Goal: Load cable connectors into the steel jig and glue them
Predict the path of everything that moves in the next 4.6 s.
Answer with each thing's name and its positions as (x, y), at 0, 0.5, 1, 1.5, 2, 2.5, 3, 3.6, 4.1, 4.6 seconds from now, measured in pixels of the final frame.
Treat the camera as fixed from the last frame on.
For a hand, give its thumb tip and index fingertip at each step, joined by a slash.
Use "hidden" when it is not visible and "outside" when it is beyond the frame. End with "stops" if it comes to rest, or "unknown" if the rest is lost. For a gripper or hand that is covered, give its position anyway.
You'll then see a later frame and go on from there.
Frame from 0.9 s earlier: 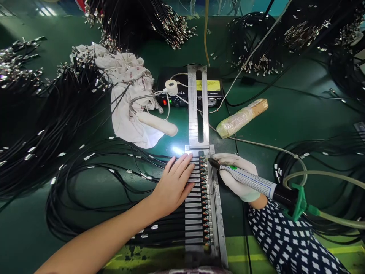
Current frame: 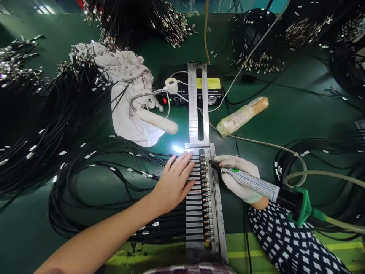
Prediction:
black glue syringe with white label and green cap: (261, 186) (261, 186) (263, 186) (262, 185) (271, 196) (263, 192) (265, 194) (263, 191) (270, 204) (265, 200)
right hand: (220, 172)/(220, 168) (221, 171)/(220, 168) (222, 172)/(220, 169) (220, 171)/(220, 167) (225, 177)/(224, 171) (221, 177)/(220, 172) (222, 177)/(221, 174) (222, 175)/(221, 171) (224, 185)/(223, 179) (222, 184)/(221, 178)

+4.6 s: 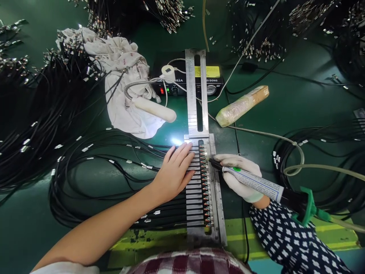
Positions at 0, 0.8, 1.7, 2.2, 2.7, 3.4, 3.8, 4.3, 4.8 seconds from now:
black glue syringe with white label and green cap: (264, 186) (266, 187) (267, 187) (266, 193) (268, 194) (268, 191) (266, 190) (270, 196) (268, 199)
right hand: (221, 172)/(221, 167) (223, 172)/(222, 168) (224, 171)/(223, 165) (222, 177)/(221, 171) (223, 178)/(222, 174) (224, 176)/(223, 171) (223, 176)/(222, 170) (225, 181)/(224, 175) (222, 183)/(222, 177)

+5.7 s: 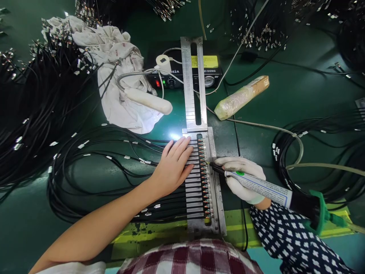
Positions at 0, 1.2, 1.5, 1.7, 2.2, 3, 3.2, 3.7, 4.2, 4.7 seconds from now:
black glue syringe with white label and green cap: (270, 190) (272, 196) (271, 195) (272, 196) (273, 197) (274, 199) (273, 198) (273, 198) (278, 209) (272, 206)
right hand: (224, 176)/(222, 171) (224, 181)/(223, 175) (223, 180)/(222, 173) (224, 182)/(223, 175) (224, 182)/(223, 176) (225, 182)/(224, 176) (224, 182)/(224, 176) (224, 181)/(223, 176) (227, 188)/(225, 182) (224, 187)/(223, 181)

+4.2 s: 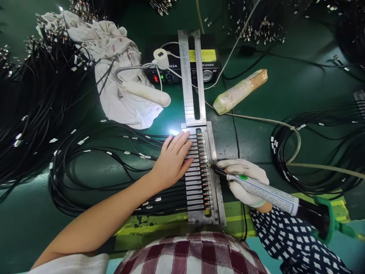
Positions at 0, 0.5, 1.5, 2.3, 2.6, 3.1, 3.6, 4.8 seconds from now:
black glue syringe with white label and green cap: (275, 196) (270, 194) (271, 194) (271, 192) (270, 191) (279, 204) (271, 200) (272, 199)

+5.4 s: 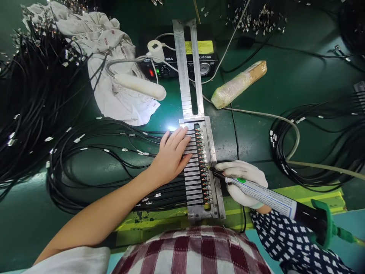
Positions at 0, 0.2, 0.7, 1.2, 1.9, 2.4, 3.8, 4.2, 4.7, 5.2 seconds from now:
black glue syringe with white label and green cap: (273, 199) (272, 199) (274, 200) (274, 199) (274, 200) (274, 209) (275, 209) (280, 215) (277, 218) (278, 219)
right hand: (223, 184)/(222, 176) (224, 183)/(223, 176) (225, 185)/(224, 179) (225, 185)/(224, 178) (227, 182)/(225, 175) (226, 191)/(224, 183) (227, 190)/(224, 184) (231, 193)/(227, 186) (227, 197)/(225, 189) (228, 199)/(225, 191)

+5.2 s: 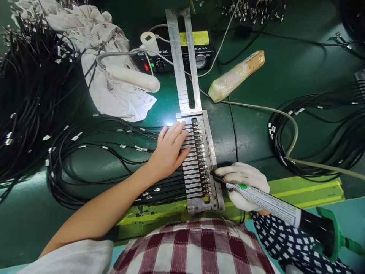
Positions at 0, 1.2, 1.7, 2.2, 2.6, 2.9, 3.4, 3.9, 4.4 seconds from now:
black glue syringe with white label and green cap: (275, 207) (273, 204) (280, 221) (275, 216) (277, 219) (277, 219) (275, 215) (278, 225) (279, 225)
right hand: (226, 190)/(223, 182) (226, 188)/(223, 180) (229, 199)/(226, 190) (226, 196)/(224, 187) (227, 197)/(224, 190) (227, 197)/(223, 190) (226, 196)/(224, 187) (227, 204)/(224, 194) (227, 203)/(224, 194)

